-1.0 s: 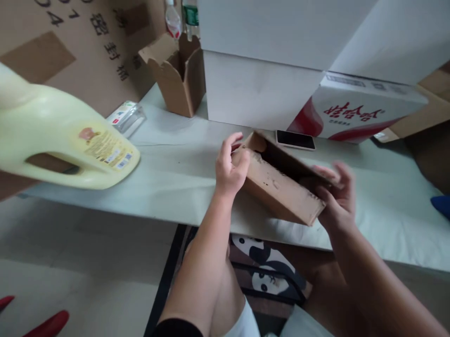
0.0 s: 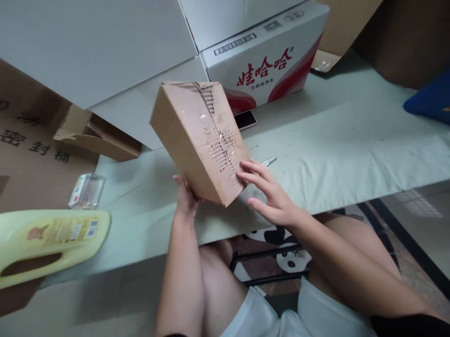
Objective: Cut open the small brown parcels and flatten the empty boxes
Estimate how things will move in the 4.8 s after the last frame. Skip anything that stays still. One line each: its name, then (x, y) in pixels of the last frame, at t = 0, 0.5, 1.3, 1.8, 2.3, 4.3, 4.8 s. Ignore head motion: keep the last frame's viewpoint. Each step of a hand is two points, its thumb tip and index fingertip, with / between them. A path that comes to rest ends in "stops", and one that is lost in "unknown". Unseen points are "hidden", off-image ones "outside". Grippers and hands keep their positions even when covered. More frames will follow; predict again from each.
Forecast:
small brown cardboard box: (202, 142) (212, 168) (209, 189) (224, 180) stops
white utility knife: (267, 163) (267, 163) (273, 161) (319, 172) (292, 187) hidden (283, 156)
right hand: (245, 203)/(233, 175) (246, 195)/(237, 188) (264, 173)/(257, 170) (269, 185)/(284, 177) (255, 192)/(247, 185) unknown

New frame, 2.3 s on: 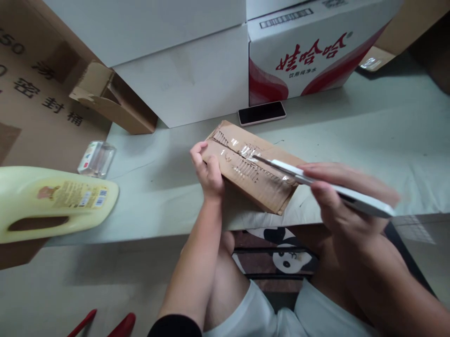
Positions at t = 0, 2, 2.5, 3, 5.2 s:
small brown cardboard box: (253, 168) (253, 168) (253, 167) (253, 166) (235, 157)
white utility knife: (327, 186) hidden (312, 154) hidden hidden

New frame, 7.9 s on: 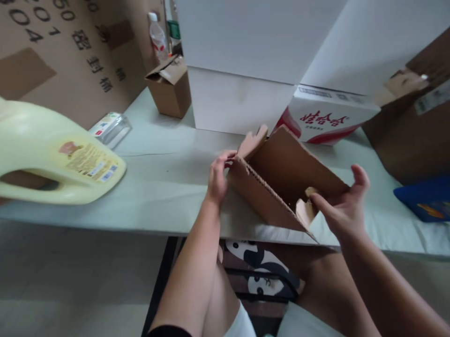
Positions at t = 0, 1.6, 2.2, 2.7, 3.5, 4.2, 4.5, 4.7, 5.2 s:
small brown cardboard box: (285, 183) (273, 150) (269, 180) (271, 183) (280, 179) (281, 180) (282, 180) (275, 184) (250, 178)
white utility knife: (297, 187) (297, 187) (297, 187) (302, 179) (384, 223) (357, 225) (398, 220) (334, 192) (311, 179)
right hand: (309, 194)/(343, 166) (333, 187)/(324, 170) (331, 188)/(318, 185) (302, 195)/(297, 193) (398, 240)/(383, 219) (366, 228)/(355, 224) (404, 219)/(379, 208) (340, 200)/(333, 187) (393, 198)/(371, 206)

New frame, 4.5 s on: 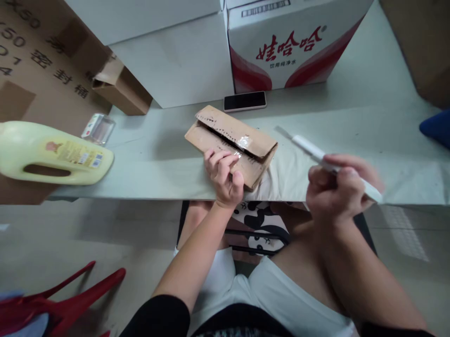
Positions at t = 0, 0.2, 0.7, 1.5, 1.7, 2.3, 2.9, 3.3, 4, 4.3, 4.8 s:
small brown cardboard box: (231, 144) (227, 149) (220, 148) (222, 140) (227, 137) (234, 155) (220, 162) (229, 133) outside hidden hidden
white utility knife: (334, 167) (295, 147) (277, 136) stops
left hand: (235, 171)/(240, 160) (225, 180)/(231, 167) (188, 175)/(194, 176) (203, 176)/(203, 166) (199, 169)/(206, 160) (190, 174)/(191, 170) (167, 163)/(186, 161) (170, 130)/(188, 124) (177, 128)/(187, 129) (169, 125)/(177, 127) (152, 125)/(158, 125)
right hand: (321, 164)/(298, 156) (287, 155)/(286, 141) (329, 140)/(315, 156) (255, 172)/(251, 153) (253, 163)/(253, 149) (282, 150)/(279, 160) (281, 151)/(280, 150) (274, 153)/(268, 155) (403, 152)/(409, 166) (342, 89)/(344, 86) (247, 113)/(238, 97)

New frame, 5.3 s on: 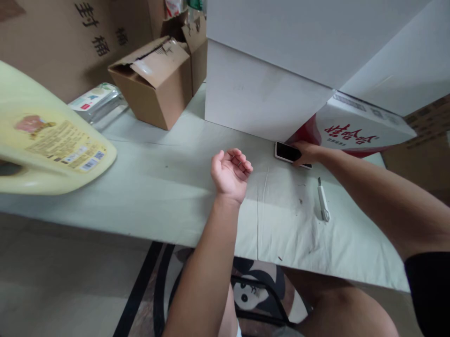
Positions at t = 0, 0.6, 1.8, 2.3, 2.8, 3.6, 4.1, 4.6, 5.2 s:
small brown cardboard box: (155, 82) (158, 80) (294, 196) (252, 187) (276, 170) (264, 207) (272, 205) (272, 197) (273, 198)
white utility knife: (323, 200) (323, 200) (323, 200) (323, 200) (323, 200) (324, 200) (377, 212) (400, 241) outside
left hand: (223, 151)/(237, 154) (181, 158)/(190, 159) (275, 167)/(273, 159) (262, 167)/(269, 163) (285, 187)/(282, 200) (280, 175)/(282, 168) (288, 177)/(282, 170) (275, 170)/(278, 167) (281, 172)/(281, 171)
right hand: (295, 166)/(288, 153) (149, 119)/(140, 84) (344, 216)/(377, 199) (345, 223)/(337, 203) (358, 259)/(353, 217) (325, 214)/(327, 200) (382, 228)/(381, 218) unknown

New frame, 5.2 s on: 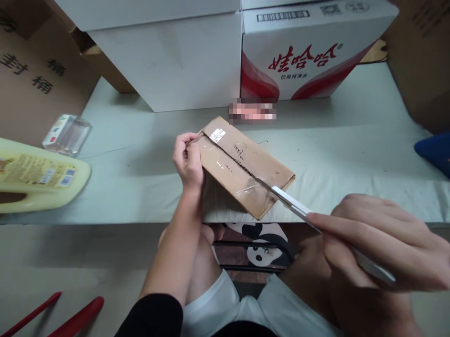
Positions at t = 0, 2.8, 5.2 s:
small brown cardboard box: (244, 167) (247, 161) (229, 146)
white utility knife: (327, 229) (308, 167) hidden
left hand: (193, 142)/(197, 140) (201, 141)/(215, 142) (178, 143)/(196, 141)
right hand: (314, 221)/(299, 220) (274, 195)/(285, 154) (306, 159)/(307, 153)

